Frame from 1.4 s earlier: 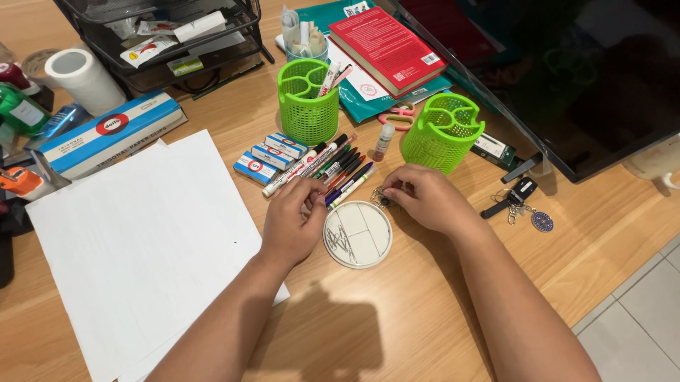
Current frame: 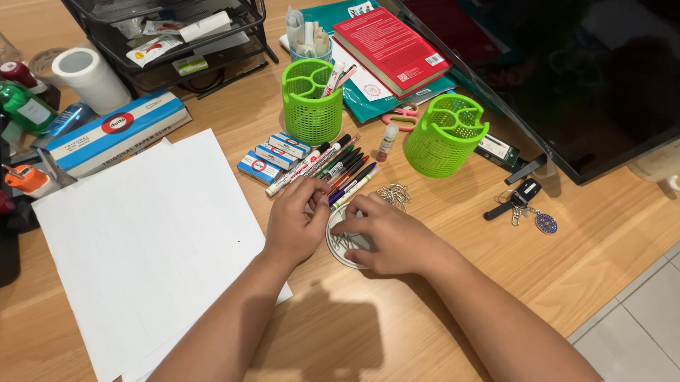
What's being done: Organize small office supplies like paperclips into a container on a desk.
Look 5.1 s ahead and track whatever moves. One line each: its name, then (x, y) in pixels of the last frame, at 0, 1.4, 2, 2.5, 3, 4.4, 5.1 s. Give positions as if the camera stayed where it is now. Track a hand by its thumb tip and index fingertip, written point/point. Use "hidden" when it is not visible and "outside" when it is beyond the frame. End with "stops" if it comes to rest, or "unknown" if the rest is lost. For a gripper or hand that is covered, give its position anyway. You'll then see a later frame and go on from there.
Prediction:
small bunch of metal paperclips: (344, 241) (389, 196) hidden hidden hidden hidden hidden
small bunch of metal paperclips: hidden (351, 237) (351, 237) (353, 239) (352, 239) (395, 192) hidden
right hand: (347, 257)/(337, 233) (400, 200)/(396, 195) (363, 239)/(357, 226) (357, 247)/(353, 237) (355, 245)/(352, 239) (408, 192)/(403, 188) (354, 249)/(351, 235)

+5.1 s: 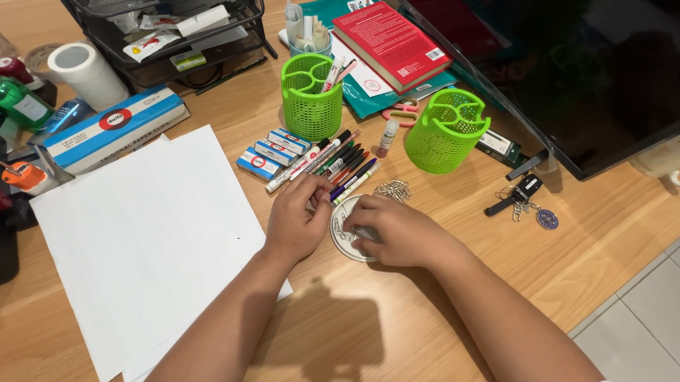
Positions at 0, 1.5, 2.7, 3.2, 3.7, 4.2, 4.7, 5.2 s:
small bunch of metal paperclips: (350, 235) (397, 188) hidden hidden hidden hidden hidden hidden
right hand: (355, 246)/(351, 232) (409, 191)/(407, 183) (350, 242)/(349, 225) (349, 237)/(352, 230) (349, 233)/(351, 227) (350, 231)/(353, 227) (357, 225)/(354, 223) (363, 223)/(364, 218)

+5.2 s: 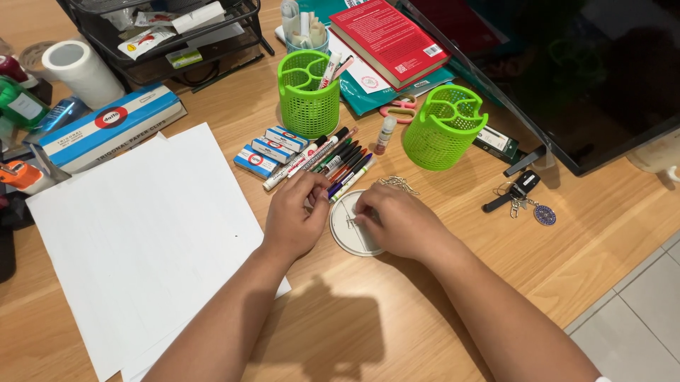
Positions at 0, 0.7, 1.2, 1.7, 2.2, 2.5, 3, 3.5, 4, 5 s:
small bunch of metal paperclips: (353, 220) (356, 222) (364, 215) (396, 185) hidden hidden hidden hidden hidden hidden
metal paperclip: hidden hidden hidden (364, 220) (364, 220) (364, 222) (371, 214) (386, 185) hidden hidden
right hand: (360, 219)/(361, 215) (360, 227)/(358, 221) (368, 213)/(369, 213) (410, 185)/(405, 183) (369, 232)/(364, 219) (366, 228)/(368, 222) (371, 210)/(374, 210) (393, 190)/(393, 183) (367, 228)/(364, 219) (369, 223)/(370, 222)

